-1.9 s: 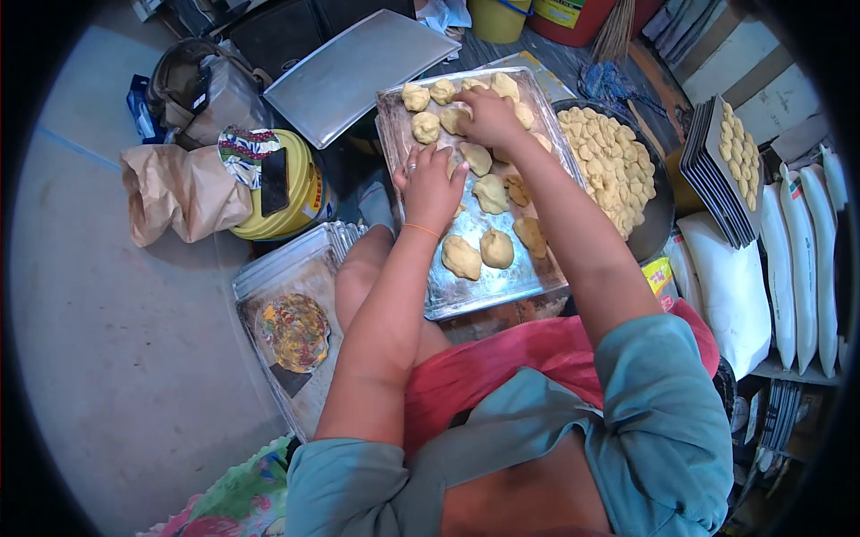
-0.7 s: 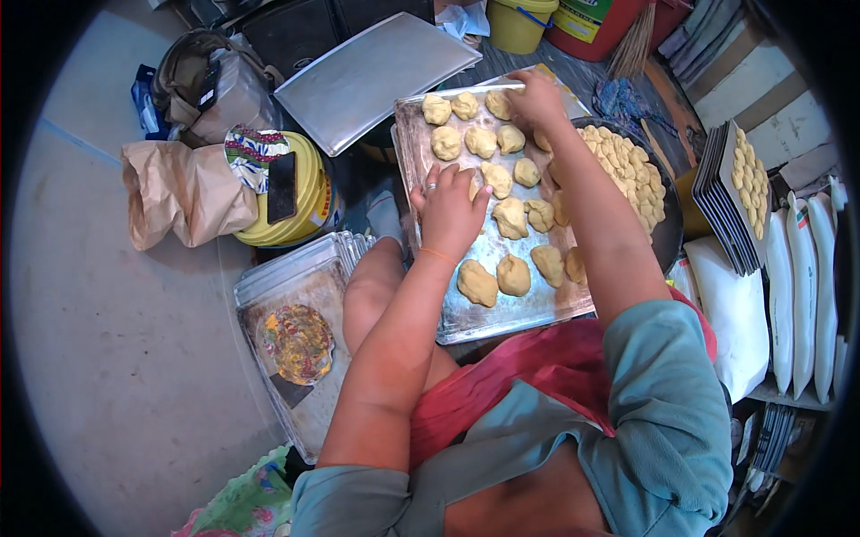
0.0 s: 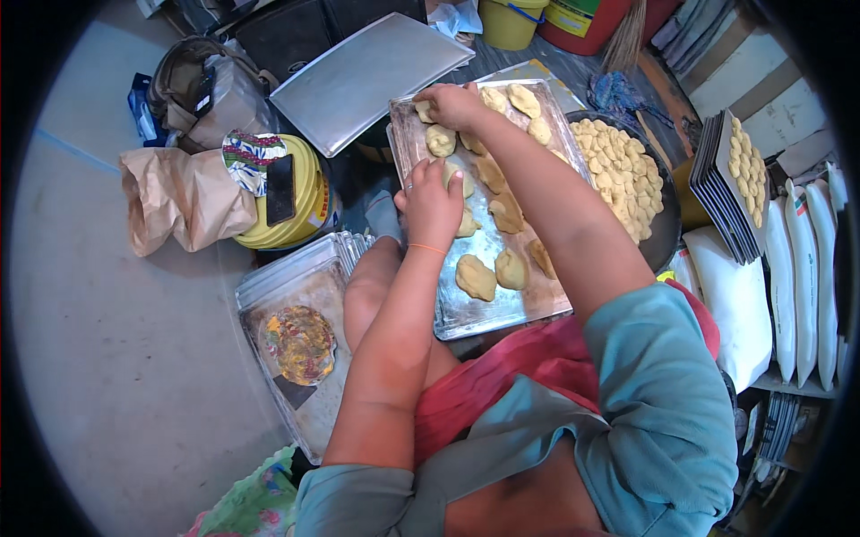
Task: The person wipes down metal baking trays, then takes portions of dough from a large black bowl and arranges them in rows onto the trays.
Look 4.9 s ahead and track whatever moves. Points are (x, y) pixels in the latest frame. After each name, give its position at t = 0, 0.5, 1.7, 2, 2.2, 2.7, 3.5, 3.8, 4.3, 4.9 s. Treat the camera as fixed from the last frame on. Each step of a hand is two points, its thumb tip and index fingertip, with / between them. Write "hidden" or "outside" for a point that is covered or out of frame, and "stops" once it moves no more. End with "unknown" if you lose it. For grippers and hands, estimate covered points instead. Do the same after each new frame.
left hand: (460, 176)/(441, 162) (455, 187)/(443, 176) (513, 239)/(511, 205) (512, 234)/(505, 198) (504, 226)/(489, 190) (506, 207)/(487, 174) (502, 204)/(478, 174) unknown
right hand: (433, 115)/(420, 102) (446, 143)/(439, 135) (525, 231)/(530, 197) (524, 225)/(528, 193) (519, 183)/(518, 155) (507, 148)/(504, 133) (473, 148)/(460, 124) (479, 147)/(468, 120) (525, 186)/(532, 153) (524, 199)/(529, 166)

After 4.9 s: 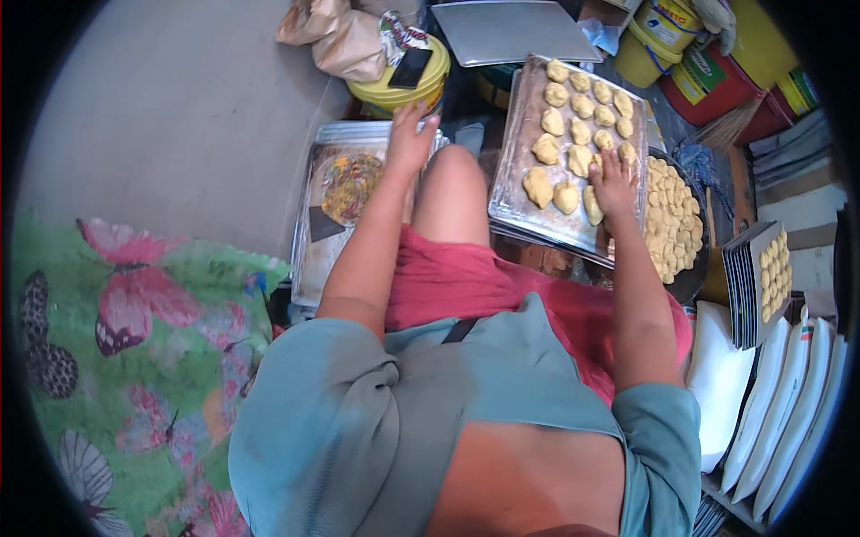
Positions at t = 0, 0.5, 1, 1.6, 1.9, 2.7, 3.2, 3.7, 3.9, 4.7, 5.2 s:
shiny metal baking tray: (513, 31) (513, 31) (509, 32) outside (547, 61) (575, 156) (566, 156) (571, 160) (565, 157) (604, 143) (604, 143)
left hand: (436, 124)/(426, 111) (394, 182)/(388, 172) (452, 47)/(447, 57) outside (538, 123)/(540, 115) (511, 166)/(496, 140) (506, 161)/(502, 140) (505, 160)/(493, 133) (502, 161)/(486, 132) (676, 200)/(667, 186) (652, 229)/(645, 212)
right hand: (591, 168)/(605, 149) (592, 168)/(605, 149) (587, 173)/(600, 154) (591, 162)/(608, 144) (601, 131)/(603, 120) (634, 196)/(638, 189) (600, 123)/(633, 127) (484, 95)/(499, 70) (566, 158)/(587, 139) (656, 270)/(666, 258) (622, 248)/(635, 235)

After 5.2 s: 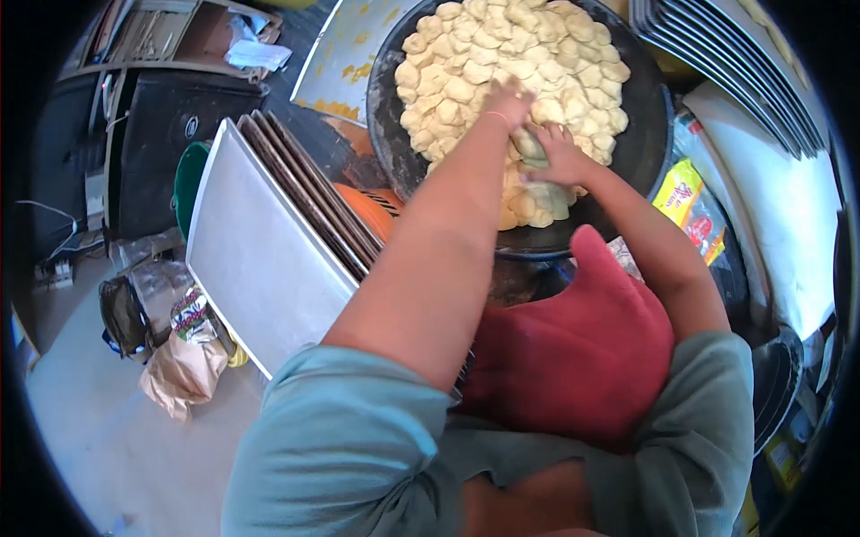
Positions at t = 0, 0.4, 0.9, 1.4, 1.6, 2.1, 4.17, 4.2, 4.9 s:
clump of dough pieces: (537, 188) (558, 183) (555, 188) (544, 186) (521, 196) (535, 192) (283, 333) (278, 340) (276, 353)
left hand: (541, 95)/(514, 80) (563, 180)/(548, 146) (561, 153)/(526, 119) (533, 133)/(496, 114) (514, 148)/(470, 138) (531, 157)/(498, 141) (312, 329)/(278, 285) (306, 335)/(273, 290) (210, 249)/(206, 237)
right hand: (526, 180)/(532, 129) (567, 138)/(584, 111) (567, 158)/(587, 135) (552, 164)/(576, 137) (529, 203)/(535, 169) (544, 190)/(558, 163) (328, 305)/(277, 259) (326, 309)/(278, 263) (220, 225)/(215, 206)

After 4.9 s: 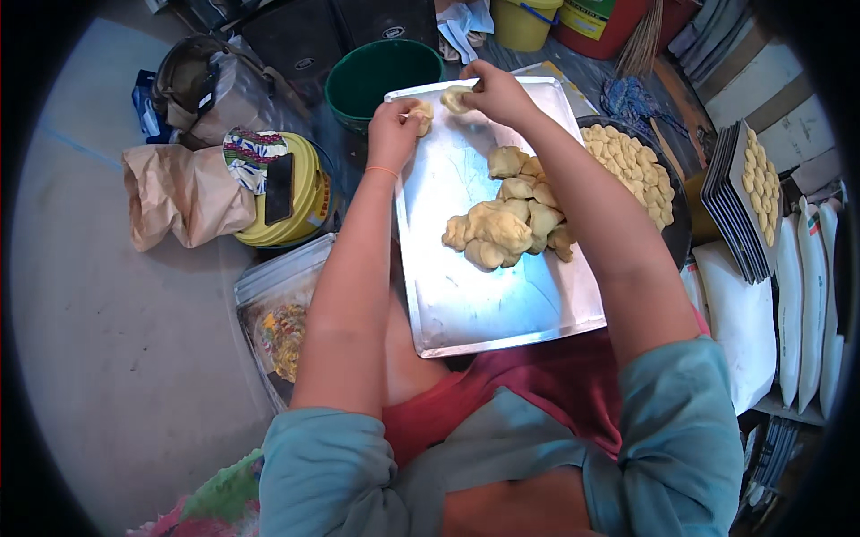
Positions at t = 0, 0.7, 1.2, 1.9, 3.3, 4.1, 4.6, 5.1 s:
dough piece: (505, 161) (505, 161) (502, 89) (506, 98) stops
dough piece: hidden hidden hidden hidden (500, 155) (511, 132) stops
dough piece: hidden hidden hidden hidden (494, 209) (494, 209) (490, 211) (536, 129)
left hand: (420, 114)/(417, 104) (433, 120)/(423, 107) (469, 124)/(465, 112) (503, 116)/(509, 94) (447, 153)/(444, 133) (435, 145)/(440, 139) (444, 151)/(436, 138) (471, 152)/(464, 129)
right hand: (463, 110)/(463, 97) (468, 124)/(475, 95) (502, 101)/(509, 81) (531, 109)/(532, 90) (502, 168)/(495, 149) (476, 171)/(472, 155) (490, 212)/(480, 192) (529, 132)/(529, 110)

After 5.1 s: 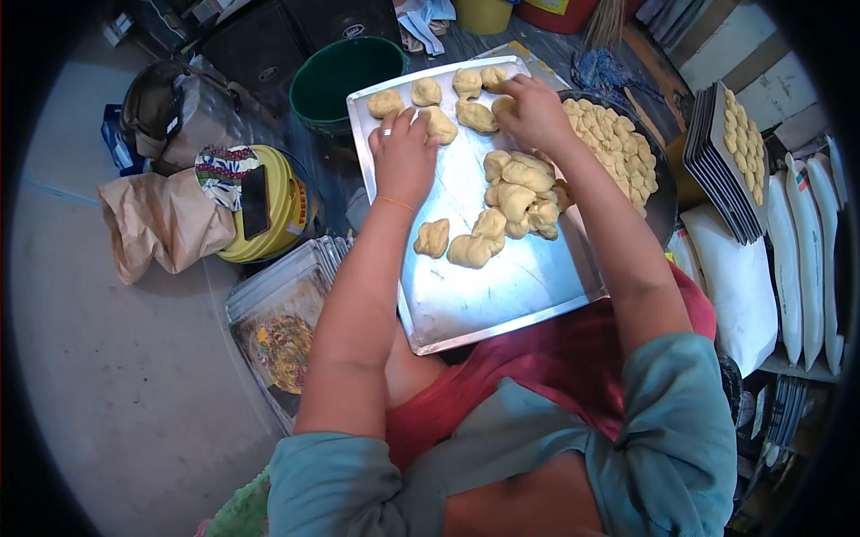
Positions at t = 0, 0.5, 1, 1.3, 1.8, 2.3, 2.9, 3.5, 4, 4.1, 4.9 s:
clump of dough pieces: (516, 201) (516, 201) (516, 201) (516, 201) (516, 201) (516, 201) (516, 201) (516, 201) (516, 201) (518, 233) (507, 235)
dough piece: hidden hidden (481, 193) (464, 197) (453, 194) (431, 178) (422, 182) (427, 183) (426, 178) (426, 178) (421, 185)
dough piece: (431, 238) (431, 238) (431, 238) (431, 238) (431, 238) (431, 238) (431, 238) (427, 241) (462, 173) (465, 172) hidden
left hand: (439, 141)/(430, 118) (482, 168)/(481, 148) (477, 197)/(477, 184) (456, 194)/(462, 181) (452, 203)/(462, 186) (431, 187)/(431, 173) (401, 139)/(393, 126) (425, 181)/(416, 171) (440, 183)/(435, 160) (458, 179)/(456, 158) (505, 189)/(493, 167)
right hand: (497, 112)/(495, 90) (506, 137)/(516, 126) (502, 87)/(502, 64) (478, 91)/(457, 72) (496, 86)/(501, 71) (471, 170)/(466, 151) (421, 158)/(419, 139) (438, 250)/(428, 223) (504, 171)/(506, 156) (515, 196)/(513, 183) (521, 160)/(512, 137)

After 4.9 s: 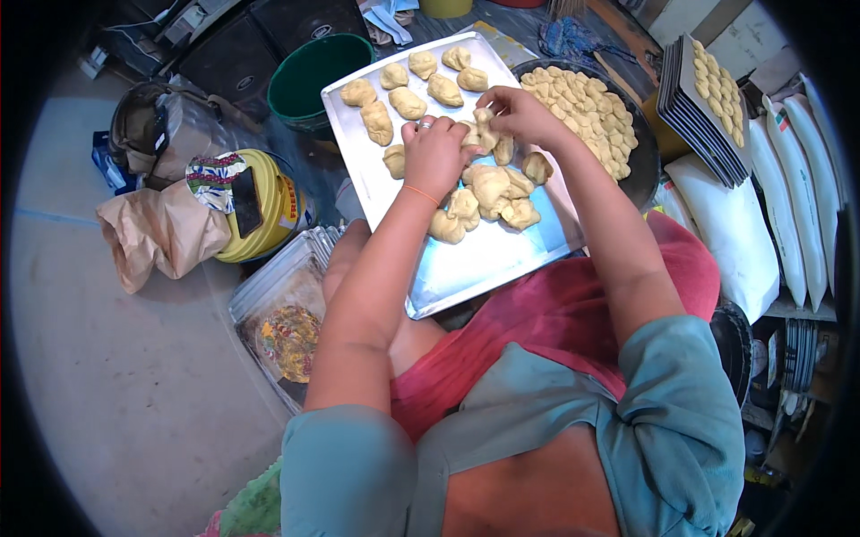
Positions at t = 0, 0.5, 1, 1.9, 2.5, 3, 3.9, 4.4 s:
clump of dough pieces: (492, 195) (492, 195) (492, 195) (492, 195) (492, 195) (492, 195) (494, 217) (490, 213)
dough piece: (494, 134) (496, 122) (495, 114) stops
dough piece: hidden hidden (452, 218) (414, 209) (402, 199) (407, 190) (411, 202) (411, 202)
dough piece: hidden hidden (513, 155) (484, 156) (514, 159) stops
left hand: (478, 154)/(464, 135) (474, 139)/(469, 121) (491, 155)/(486, 133) (407, 199)/(398, 186) (402, 200)/(393, 190) (450, 211)/(440, 193) (498, 254)/(488, 231) (505, 250)/(483, 227)
right hand: (490, 126)/(479, 107) (498, 131)/(486, 97) (521, 159)/(509, 146) (480, 168)/(481, 151) (440, 185)/(453, 159) (476, 219)/(470, 185) (534, 225)/(526, 192) (558, 178)/(561, 156)

